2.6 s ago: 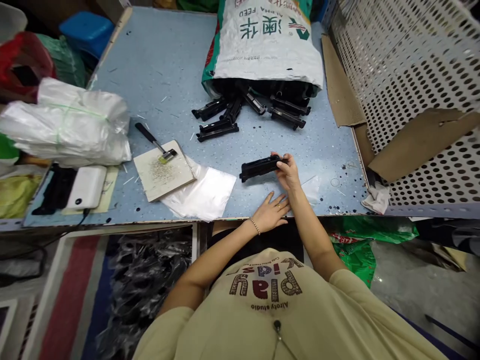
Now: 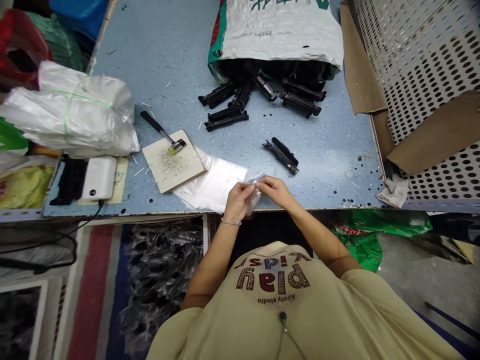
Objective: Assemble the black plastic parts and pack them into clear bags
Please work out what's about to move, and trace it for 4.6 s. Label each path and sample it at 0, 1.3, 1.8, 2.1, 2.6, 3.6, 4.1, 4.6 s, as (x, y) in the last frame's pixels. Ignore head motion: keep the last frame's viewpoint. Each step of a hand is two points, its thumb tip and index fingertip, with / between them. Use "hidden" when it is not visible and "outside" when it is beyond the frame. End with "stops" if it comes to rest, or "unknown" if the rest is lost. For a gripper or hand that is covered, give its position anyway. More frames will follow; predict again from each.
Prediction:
black plastic part: (281, 156) (277, 147) (300, 169) (288, 179) (263, 176) (265, 182) (140, 253) hidden
clear plastic bag: (253, 194) (275, 188) (282, 193) (284, 183) (264, 174) (272, 180) (140, 254) hidden
left hand: (252, 184)/(246, 187) (255, 188)/(262, 191) (272, 185)/(273, 168) (277, 188)/(277, 160) (267, 190)/(259, 167) (266, 196)/(266, 183) (157, 238)/(157, 238) (204, 191)/(208, 189)
right hand: (256, 183)/(260, 190) (271, 153)/(280, 142) (311, 167)/(302, 156) (279, 185)/(285, 166) (276, 172)/(274, 161) (256, 198)/(250, 202) (242, 198)/(242, 196) (260, 178)/(261, 177)

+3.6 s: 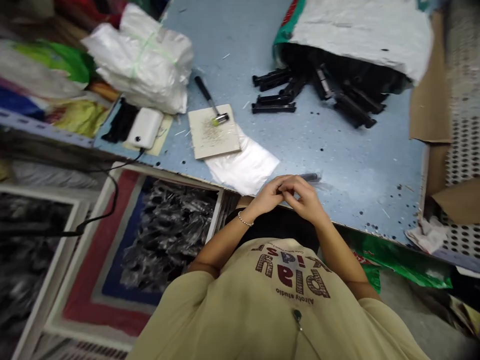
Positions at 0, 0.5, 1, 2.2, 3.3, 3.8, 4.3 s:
black plastic part: (300, 180) (162, 207) hidden hidden hidden hidden hidden
clear plastic bag: (304, 180) (165, 208) hidden hidden hidden hidden hidden
black plastic part: (274, 108) (274, 108) (274, 108) (300, 171) (302, 162) (307, 150) (300, 150)
left hand: (291, 193)/(295, 181) (178, 199)/(177, 199) (234, 170)/(236, 169) (310, 167)/(306, 170) (309, 147)/(308, 156) (314, 139)/(311, 149) (311, 148)/(295, 136)
right hand: (284, 192)/(278, 194) (268, 188)/(267, 186) (288, 174)/(287, 174) (316, 163)/(312, 160) (294, 183)/(300, 195) (304, 172)/(306, 190) (300, 164)/(301, 182)

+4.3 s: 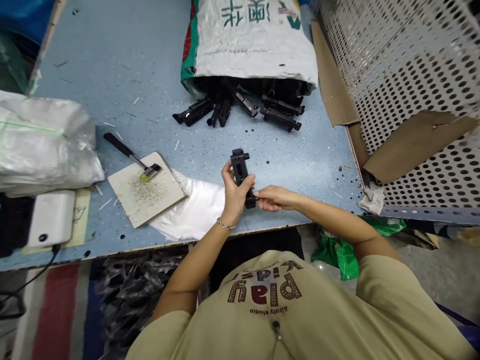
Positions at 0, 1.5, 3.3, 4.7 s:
black plastic part: (243, 178) (289, 210) stops
black plastic part: (281, 119) (244, 186) (275, 207) (275, 207)
black plastic part: (283, 104) (283, 104) (271, 156) (243, 195)
left hand: (252, 173)/(236, 163) (248, 174)/(249, 170) (282, 180)/(257, 150) (254, 178)/(248, 181)
right hand: (251, 188)/(259, 203) (260, 204)/(262, 194) (278, 172)/(272, 180) (249, 221)/(259, 216)

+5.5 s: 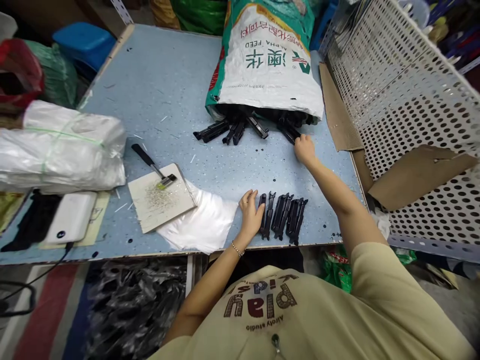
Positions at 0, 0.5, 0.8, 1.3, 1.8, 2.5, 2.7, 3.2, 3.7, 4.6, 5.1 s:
black plastic part: (266, 215) (266, 229) stops
black plastic part: (289, 130) (262, 197) (256, 217) (253, 231) (249, 227) (243, 209) (257, 215) (247, 219) stops
black plastic part with metal strip: (257, 124) (257, 124) (257, 124) (257, 124) (257, 124) (257, 124) (256, 126) (244, 173) (253, 207) (254, 228) (256, 229)
left hand: (261, 203)/(258, 192) (273, 197)/(257, 179) (268, 214)/(252, 193) (265, 221)/(252, 201) (264, 218)/(250, 199) (250, 197)/(249, 194) (256, 203)/(254, 194) unknown
right hand: (299, 143)/(296, 143) (279, 194)/(278, 196) (268, 191)/(272, 205) (265, 200)/(276, 217) (263, 194)/(270, 212) (254, 170)/(255, 173) (261, 138)/(264, 128) (260, 195)/(259, 184) (263, 192)/(265, 197) (265, 211)/(278, 225) (271, 220)/(277, 234)

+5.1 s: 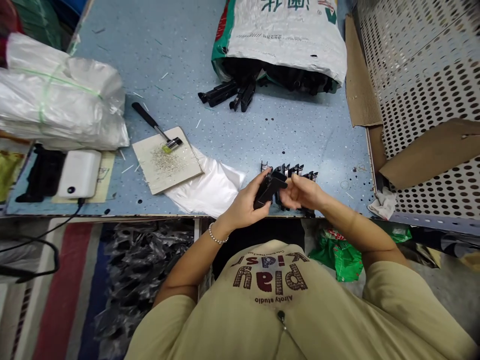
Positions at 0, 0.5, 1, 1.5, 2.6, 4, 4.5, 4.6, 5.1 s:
black plastic part with metal strip: (269, 189) (268, 202) (271, 206) (272, 200) (264, 199) (262, 197) (261, 193) (263, 193) (267, 196)
left hand: (270, 204)/(271, 169) (269, 215)/(279, 178) (274, 219)/(277, 183) (265, 214)/(273, 182) (266, 213)/(271, 181) (266, 210)/(263, 182) (264, 207)/(261, 177) stops
right hand: (285, 182)/(288, 199) (287, 195)/(302, 216) (285, 194)/(300, 219) (274, 202)/(286, 205) (278, 201)/(287, 214) (275, 194)/(287, 209) (272, 193)/(278, 200) (274, 185)/(277, 203) (266, 197)/(282, 195)

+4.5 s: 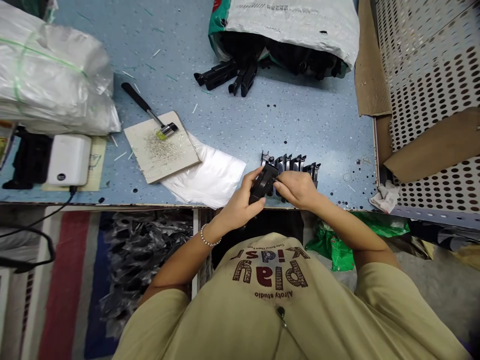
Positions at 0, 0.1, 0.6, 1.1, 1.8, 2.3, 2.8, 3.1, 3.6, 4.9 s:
black plastic part with metal strip: (263, 182) (264, 182) (260, 186) (257, 184) (260, 179) (260, 184) (249, 176) (259, 174) (254, 176) (250, 188)
left hand: (264, 199)/(262, 167) (264, 199)/(260, 168) (264, 197)/(260, 171) (261, 192)/(255, 165) (266, 193)/(259, 165) (269, 188)/(263, 167) (256, 173)/(249, 156) (259, 165)/(255, 156) (243, 181)/(237, 169) (213, 178)/(219, 159)
right hand: (273, 184)/(279, 191) (276, 176)/(277, 195) (266, 188)/(283, 187) (265, 179)/(278, 179) (269, 177)/(277, 176) (269, 181)/(280, 173) (254, 203)/(260, 205) (295, 176)/(299, 162) (257, 201)/(257, 188) (259, 196)/(255, 204)

